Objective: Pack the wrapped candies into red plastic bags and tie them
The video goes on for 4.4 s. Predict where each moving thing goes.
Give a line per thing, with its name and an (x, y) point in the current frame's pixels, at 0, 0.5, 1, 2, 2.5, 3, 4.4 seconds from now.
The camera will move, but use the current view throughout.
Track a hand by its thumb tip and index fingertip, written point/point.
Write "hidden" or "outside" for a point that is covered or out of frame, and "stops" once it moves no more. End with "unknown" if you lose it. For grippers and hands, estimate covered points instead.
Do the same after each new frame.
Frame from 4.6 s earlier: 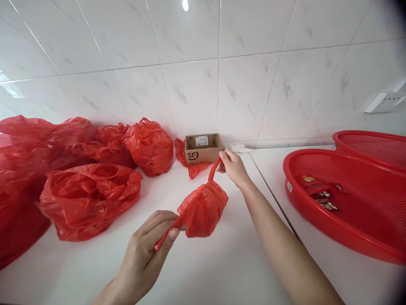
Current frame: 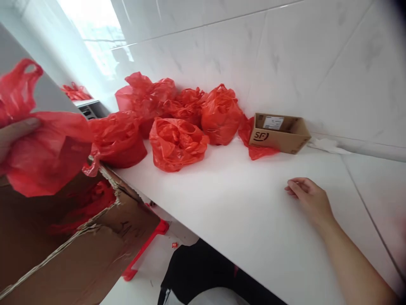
small filled red plastic bag: hidden (61, 201) (83, 205) hidden hidden hidden hidden
large red plastic bag of spare bags: (178, 144) (178, 144) (178, 144) (195, 149) (191, 149) (186, 148) (183, 156)
thin red plastic bag: hidden hidden hidden hidden hidden (193, 77) (271, 194)
right hand: (283, 180)/(284, 180) (279, 182)/(283, 182) (279, 182)/(282, 183) (280, 183)/(280, 184) (279, 183)/(279, 184) (279, 182)/(278, 184) (274, 178)/(271, 180)

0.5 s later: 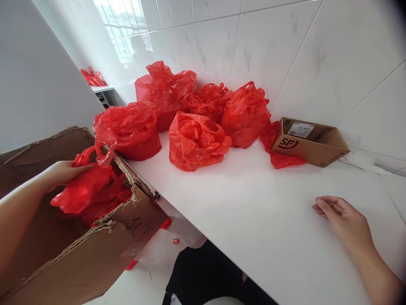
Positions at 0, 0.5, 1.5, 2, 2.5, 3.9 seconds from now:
small filled red plastic bag: (84, 188) (104, 195) hidden hidden hidden hidden
large red plastic bag of spare bags: (198, 141) (198, 141) (221, 150) (220, 150) (218, 149) (212, 157)
thin red plastic bag: hidden hidden hidden hidden (248, 67) (311, 214)
left hand: (101, 162)/(92, 172) (97, 117)/(96, 108) (206, 96)/(205, 96) unknown
right hand: (315, 201)/(317, 200) (316, 200)/(317, 201) (318, 202)/(314, 202) (316, 202)/(313, 202) (317, 201)/(314, 202) (318, 197)/(310, 197)

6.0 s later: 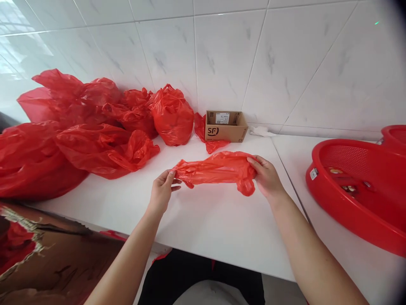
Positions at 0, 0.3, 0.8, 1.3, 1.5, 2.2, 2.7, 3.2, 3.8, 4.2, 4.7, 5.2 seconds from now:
thin red plastic bag: (216, 169) (213, 169) (219, 172) (216, 180) (210, 182) (237, 221) (241, 231) (242, 243) (239, 235) (224, 232) (231, 226) (229, 224)
red plastic basket with sticker: (363, 191) (363, 191) (363, 191) (363, 191) (363, 191) (341, 189) (327, 188) stops
red snack packet with flower print: (339, 175) (339, 175) (339, 175) (339, 175) (339, 175) hidden hidden (287, 167) (291, 167) (237, 232) (242, 208) (242, 208)
left hand: (175, 169)/(178, 175) (173, 170)/(173, 176) (196, 181)/(188, 182) (178, 188)/(181, 189) (175, 184)/(180, 172) (190, 197)/(195, 178) (203, 211)/(204, 187) (205, 216)/(206, 188) (205, 209)/(203, 186) (201, 221)/(201, 190) (196, 224)/(196, 192) (189, 222)/(180, 197)
right hand: (249, 157)/(248, 164) (251, 158)/(251, 158) (238, 167)/(236, 161) (238, 186)/(237, 179) (237, 195)/(229, 178) unknown

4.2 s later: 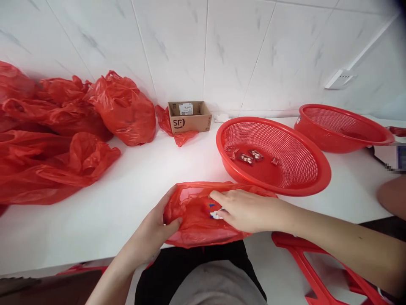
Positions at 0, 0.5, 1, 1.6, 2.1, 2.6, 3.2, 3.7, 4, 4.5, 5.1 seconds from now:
thin red plastic bag: (206, 216) (211, 207) (209, 207) (210, 210) (205, 204) (202, 206) (196, 202) (203, 200) (199, 198) (203, 202) (205, 199)
red snack packet with flower print: (217, 212) (219, 190) stops
red candy packet with black character: (232, 153) hidden hidden (222, 171) (193, 203) stops
brown wrapped candy: (246, 159) hidden hidden hidden hidden (250, 161) (254, 271) (260, 263) (262, 260) hidden hidden
brown wrapped candy: (256, 155) (256, 155) (256, 155) (256, 155) (256, 155) (256, 155) (256, 155) (256, 155) (256, 155) (254, 157) (245, 170)
left hand: (182, 213)/(177, 184) (177, 218)/(171, 188) (170, 219)/(156, 197) (176, 214)/(175, 200) (170, 209)/(176, 198) (169, 213)/(173, 199) (170, 207)/(174, 198) (168, 204)/(171, 204) (167, 200)/(168, 198) (174, 200)/(173, 195) (175, 199)/(176, 194)
right hand: (218, 209)/(215, 206) (230, 169)/(219, 159) unknown

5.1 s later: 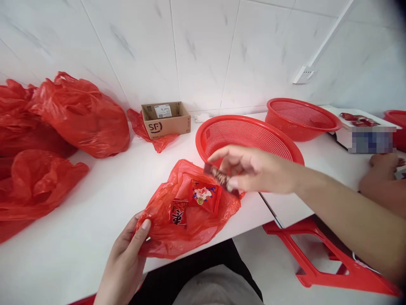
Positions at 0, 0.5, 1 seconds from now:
brown wrapped candy: (221, 177) (182, 199) (182, 199)
right hand: (228, 183)/(209, 163) (200, 187)/(196, 181) (252, 170)/(250, 169)

